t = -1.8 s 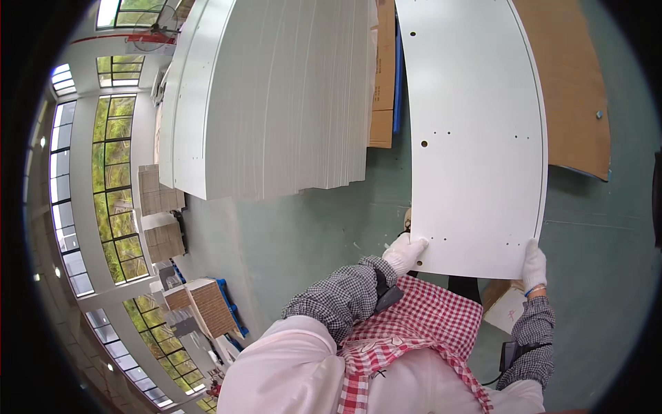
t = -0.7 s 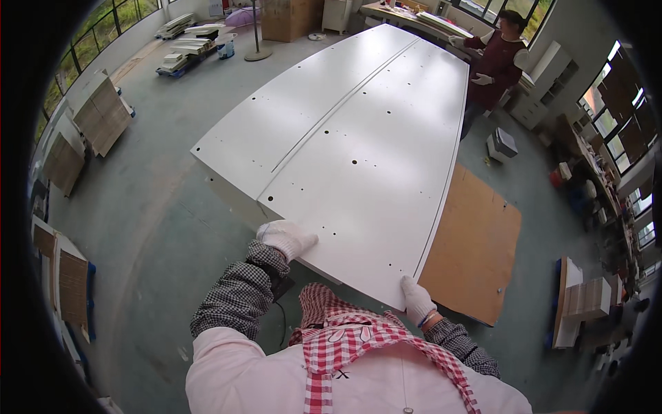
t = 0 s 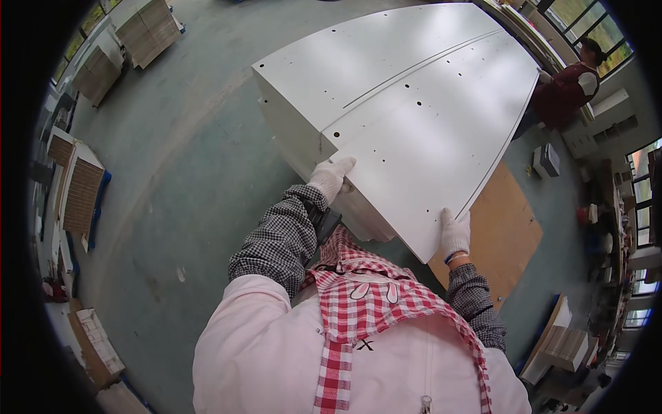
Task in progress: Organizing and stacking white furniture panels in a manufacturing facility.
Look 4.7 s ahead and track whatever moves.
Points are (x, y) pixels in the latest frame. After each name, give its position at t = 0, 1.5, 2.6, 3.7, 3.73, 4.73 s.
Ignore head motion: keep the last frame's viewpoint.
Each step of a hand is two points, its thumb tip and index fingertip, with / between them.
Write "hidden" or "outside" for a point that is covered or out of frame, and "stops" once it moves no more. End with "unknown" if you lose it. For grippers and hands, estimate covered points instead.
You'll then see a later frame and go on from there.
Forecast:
long white drilled panel: (445, 129) (429, 128) (527, 162) hidden hidden hidden
dark metal blade: hidden hidden (431, 345) (412, 326) (413, 325) (415, 319)
left hand: (351, 159)/(351, 162) (323, 128)/(326, 139) (399, 317)/(394, 319) (391, 305)/(390, 307) stops
right hand: (447, 209)/(457, 207) (413, 256)/(413, 250) (402, 375)/(398, 377) (405, 332)/(405, 334) (407, 330)/(406, 332) (413, 321)/(412, 322)

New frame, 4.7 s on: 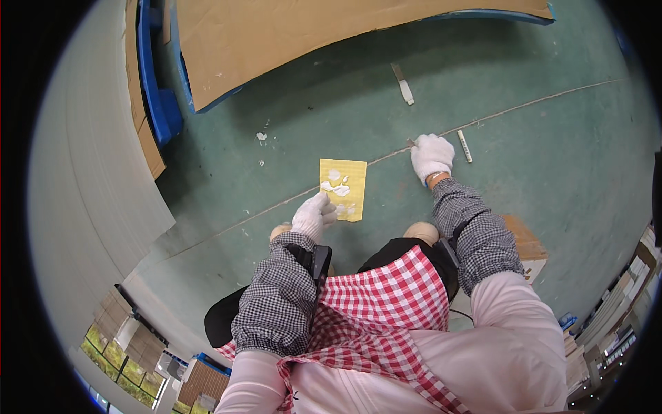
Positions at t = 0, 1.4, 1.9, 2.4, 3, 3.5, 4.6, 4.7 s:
yellow sheet with white putty: (342, 189) (342, 189) (342, 189) (342, 189) (346, 189) (353, 182) (358, 131) (344, 133)
dark metal blade: (412, 143) (416, 153) (425, 173) (416, 160) hidden hidden hidden hidden
white-handled scraper blade: (402, 84) (423, 141) (421, 160) (419, 161) (464, 139) (398, 137) (467, 136) (475, 143)
white marker stick: (464, 146) (464, 146) (464, 146) (464, 146) (458, 144) (397, 141) (473, 153) (484, 158)
left hand: (325, 195)/(324, 203) (416, 181)/(412, 177) (421, 171)/(414, 175) (419, 183)/(421, 175) (336, 216)/(318, 219) (332, 211)/(330, 214) (310, 169)/(324, 149) (289, 183)/(307, 154)
right hand: (418, 145)/(423, 146) (433, 139)/(435, 139) (428, 160)/(428, 159) (430, 167)/(432, 162) (458, 151)/(465, 148) (396, 152)/(402, 152) (461, 149)/(456, 140) (469, 162)/(465, 152)

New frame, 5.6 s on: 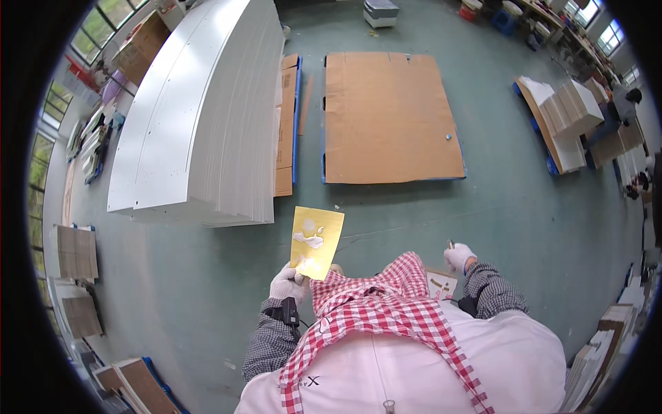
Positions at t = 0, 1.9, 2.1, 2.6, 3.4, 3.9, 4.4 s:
yellow sheet with white putty: (314, 241) (452, 160) (470, 173) (478, 182) (466, 194) (405, 289) (301, 356)
white-handled scraper blade: (451, 245) (481, 135) (465, 134) (447, 139) (476, 115) (425, 139) (280, 210)
small blue block: (448, 137) (448, 137) (448, 137) (448, 140) (478, 119) (427, 145) (284, 214)
left hand: (296, 270)/(300, 255) (452, 188)/(444, 186) (473, 195)/(465, 197) (484, 201)/(482, 200) (468, 229)/(461, 222) (424, 302)/(413, 298) (341, 357)/(333, 355)
right hand: (446, 256)/(447, 261) (485, 136)/(485, 138) (469, 133)/(464, 131) (450, 140)/(449, 137) (480, 124)/(482, 122) (432, 150)/(433, 142) (290, 216)/(293, 208)

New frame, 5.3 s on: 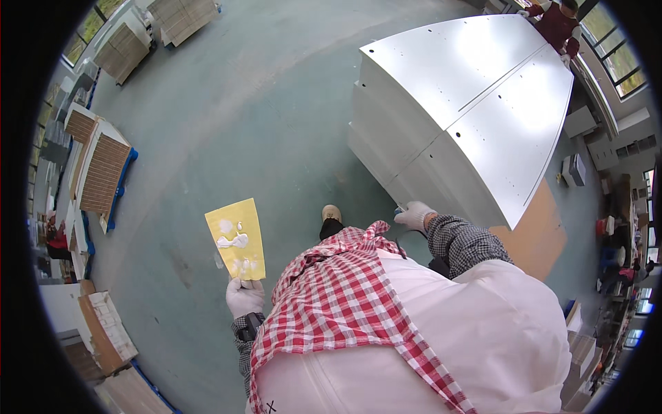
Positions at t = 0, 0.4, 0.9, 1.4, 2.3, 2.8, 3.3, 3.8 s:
yellow sheet with white putty: (237, 239) (231, 161) (235, 91) (247, 79) (239, 98) (239, 98) (240, 97) (241, 93)
white-handled scraper blade: (401, 207) (343, 127) (360, 89) (382, 88) (340, 95) (344, 88) (344, 82) (347, 76)
small blue block: (398, 211) (340, 128) (349, 83) (368, 80) (335, 89) (336, 82) (338, 76) (340, 71)
left hand: (238, 278)/(236, 266) (215, 191)/(217, 181) (212, 107)/(219, 103) (223, 93)/(230, 88) (217, 109)/(225, 106) stops
right hand: (397, 219)/(407, 217) (340, 136)/(350, 136) (350, 92)/(364, 95) (372, 92)/(388, 95) (339, 96)/(349, 99) (341, 88)/(352, 93) (339, 81)/(352, 86) (343, 77)/(357, 81)

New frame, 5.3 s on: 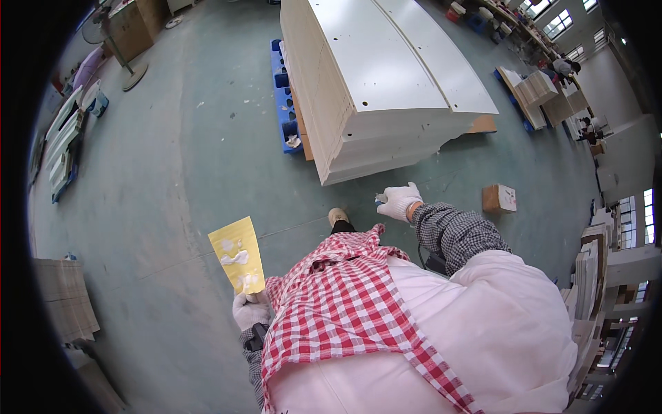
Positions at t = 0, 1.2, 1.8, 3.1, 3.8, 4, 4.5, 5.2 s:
yellow sheet with white putty: (239, 256) (161, 203) (147, 112) (178, 23) outside outside outside outside
white-handled scraper blade: (381, 198) (254, 137) (263, 113) (252, 23) outside outside outside outside
small blue block: (378, 201) (247, 135) (251, 109) (244, 19) outside outside outside outside
left hand: (245, 292)/(244, 292) (167, 246)/(166, 238) (141, 148)/(146, 139) (166, 45)/(170, 43) (179, 10)/(180, 8) (184, 5)/(186, 4) outside outside
right hand: (381, 209)/(390, 202) (254, 147)/(265, 144) (256, 121)/(272, 125) (246, 26)/(255, 31) (241, 1)/(248, 5) outside/(254, 1) outside outside

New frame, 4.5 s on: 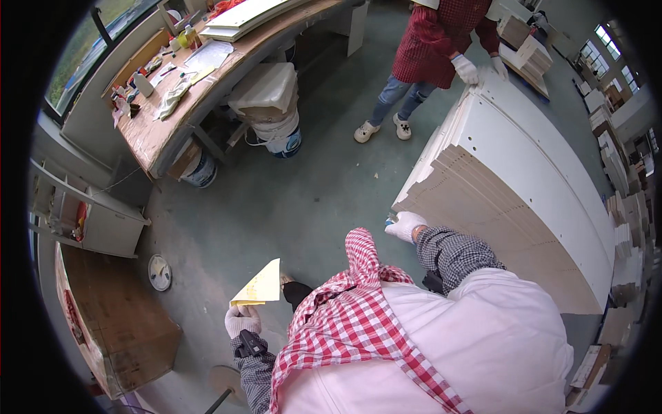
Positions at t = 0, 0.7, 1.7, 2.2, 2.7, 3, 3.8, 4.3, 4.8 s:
yellow sheet with white putty: (261, 285) (175, 154) (158, 98) (153, 101) stops
white-handled scraper blade: (392, 216) (318, 199) (215, 153) (158, 146) (149, 128) (155, 105) stops
small blue block: (389, 221) (310, 201) (206, 152) (149, 146) (141, 127) (148, 106) stops
left hand: (238, 306)/(237, 298) (169, 185)/(174, 176) (156, 118)/(158, 115) (149, 139)/(149, 140) (142, 130)/(141, 132) (145, 122)/(150, 127) (145, 125)/(142, 129) (147, 124)/(142, 126) (148, 126)/(147, 130)
right hand: (389, 230)/(400, 225) (313, 210)/(329, 213) (216, 161)/(220, 163) (160, 153)/(164, 155) (147, 135)/(157, 134) (152, 113)/(163, 109) (162, 109)/(173, 104) (172, 121)/(179, 126) (165, 126)/(171, 130)

